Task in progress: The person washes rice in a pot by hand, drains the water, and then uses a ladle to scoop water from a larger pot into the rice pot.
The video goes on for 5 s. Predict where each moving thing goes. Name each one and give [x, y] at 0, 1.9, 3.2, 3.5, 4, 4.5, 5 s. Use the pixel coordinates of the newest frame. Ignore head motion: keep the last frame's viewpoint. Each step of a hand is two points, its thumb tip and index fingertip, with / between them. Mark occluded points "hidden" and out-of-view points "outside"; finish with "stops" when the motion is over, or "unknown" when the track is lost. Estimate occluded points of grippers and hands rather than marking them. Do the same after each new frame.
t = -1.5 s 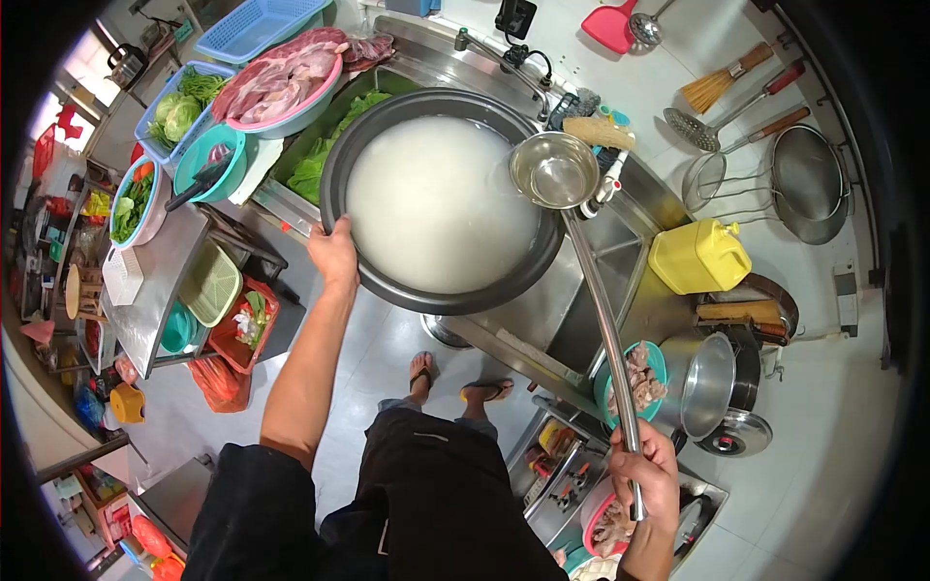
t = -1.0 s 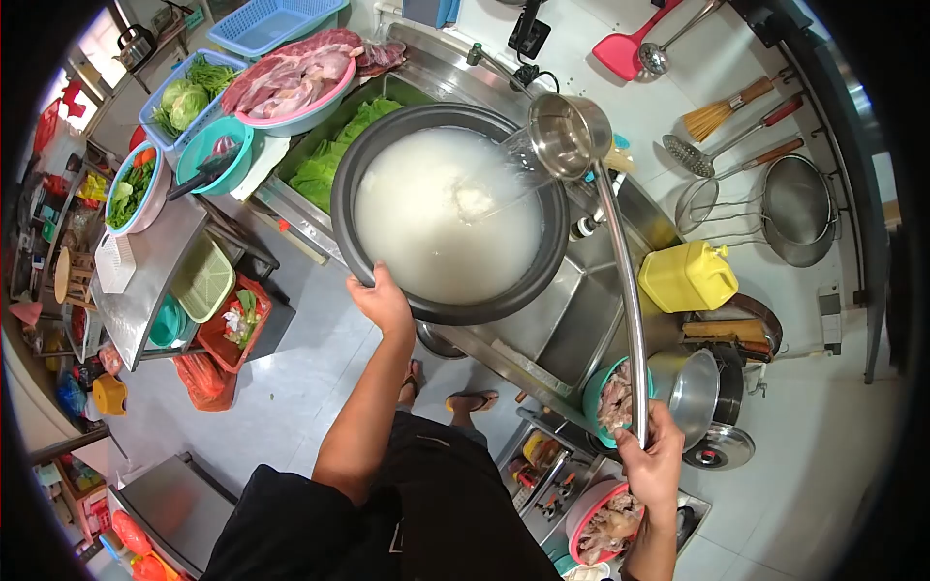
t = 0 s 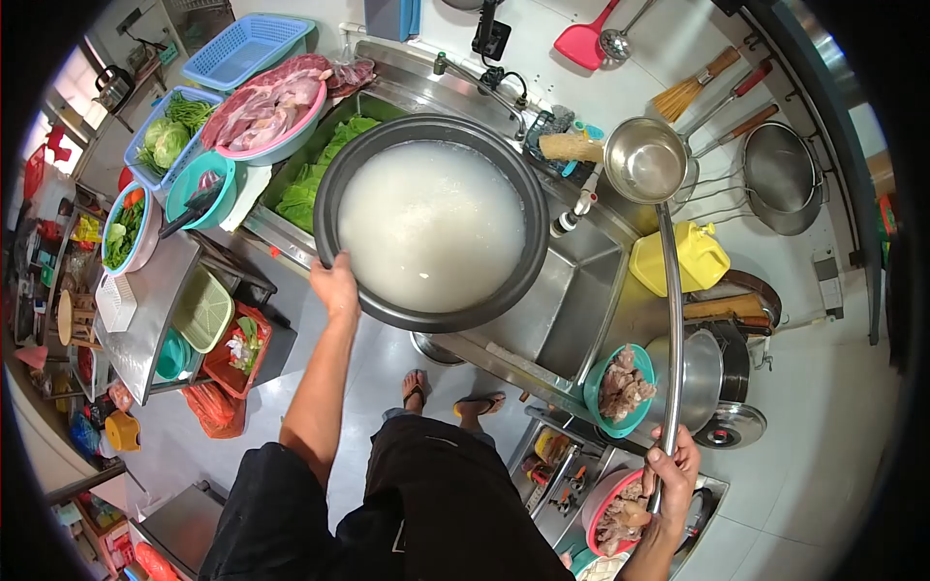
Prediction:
long-handled steel ladle: [647, 161] [746, 371] [786, 380] [774, 334] [539, 229] [411, 189] [547, 186]
left hand: [343, 252]/[338, 252] [346, 264]/[323, 275] [334, 243]/[311, 246] stops
right hand: [655, 448]/[659, 435] [723, 398]/[725, 394] [762, 466]/[757, 458] [740, 520]/[735, 517] [651, 504]/[633, 473] [599, 466]/[576, 426] [684, 479]/[664, 438]

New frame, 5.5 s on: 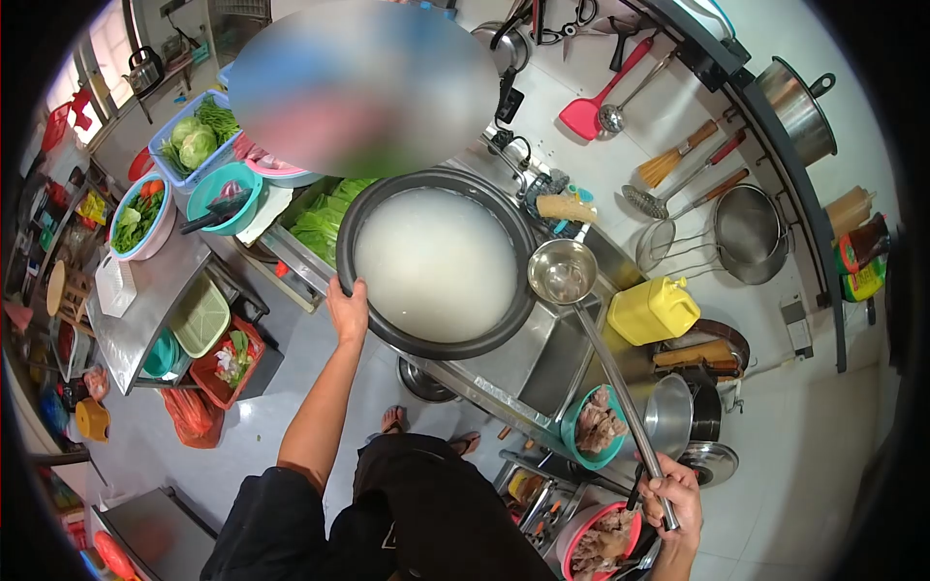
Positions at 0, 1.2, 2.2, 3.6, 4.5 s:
long-handled steel ladle: [562, 273] [618, 198] [624, 266] [746, 413] hidden
left hand: [359, 279]/[339, 273] [359, 278]/[338, 275] [355, 278]/[343, 276] [344, 269]/[321, 268] [350, 290]/[336, 290]
right hand: [656, 482]/[642, 456] [658, 482]/[663, 447] [665, 497]/[654, 470] [683, 509]/[681, 504] [633, 472]/[632, 475]

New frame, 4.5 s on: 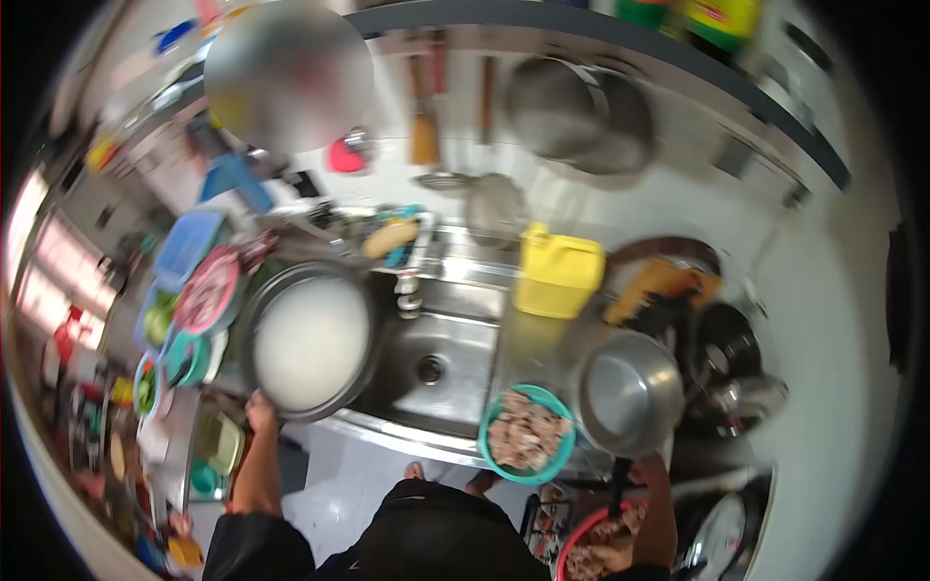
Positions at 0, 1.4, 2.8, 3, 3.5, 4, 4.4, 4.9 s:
pinkish cleaning cloth: hidden hidden outside outside outside [390, 433] [347, 423] hidden
left hand: [259, 390]/[257, 393] [266, 394]/[253, 390] [271, 386]/[272, 390] [274, 387]/[275, 390] [273, 384]/[275, 390] [277, 402]/[272, 398] [267, 400]/[274, 400] [219, 405]/[242, 401]
right hand: [631, 460]/[633, 463] [414, 504]/[430, 489] outside outside outside [392, 442]/[396, 426] [362, 407]/[356, 396] [368, 376]/[367, 372]

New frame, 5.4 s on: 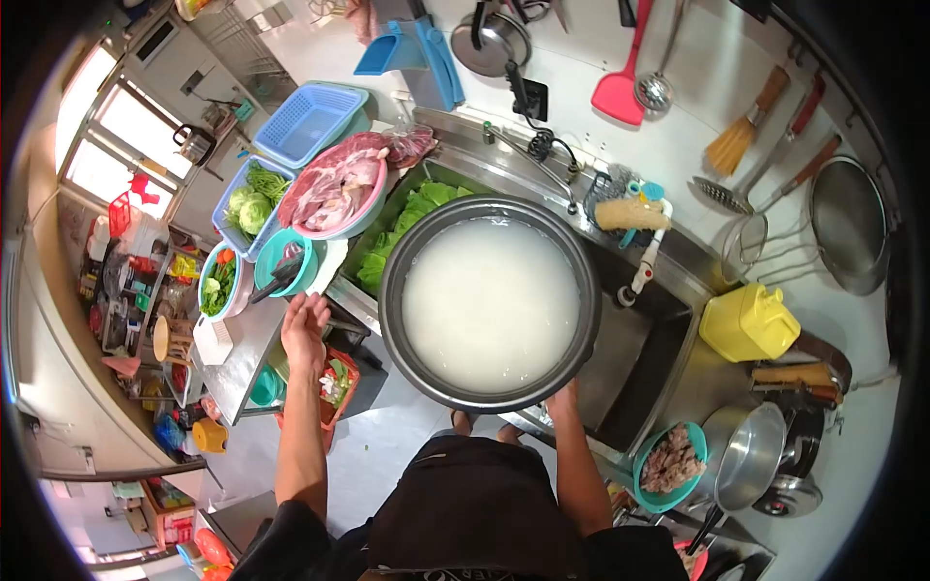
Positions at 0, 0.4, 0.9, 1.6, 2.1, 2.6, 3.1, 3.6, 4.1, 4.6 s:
pinkish cleaning cloth: hidden hidden hidden hidden [587, 272] [582, 328] [575, 382] [581, 323] [584, 263] hidden
left hand: [299, 308]/[303, 295] [230, 307]/[234, 290] [322, 263]/[344, 261] [449, 377]/[426, 370] [424, 363]/[408, 340] [404, 298]/[404, 277] [408, 283]/[401, 274] [447, 384]/[428, 370] [410, 341]/[403, 324] [413, 255]/[408, 264]
right hand: [566, 357]/[557, 349] [568, 360]/[559, 351] [560, 364]/[554, 351] [543, 371]/[546, 360] [574, 288]/[564, 284] [576, 277]/[564, 275] [559, 339]/[545, 338] [564, 345]/[549, 344] [570, 305]/[566, 295] [560, 320]/[543, 318]

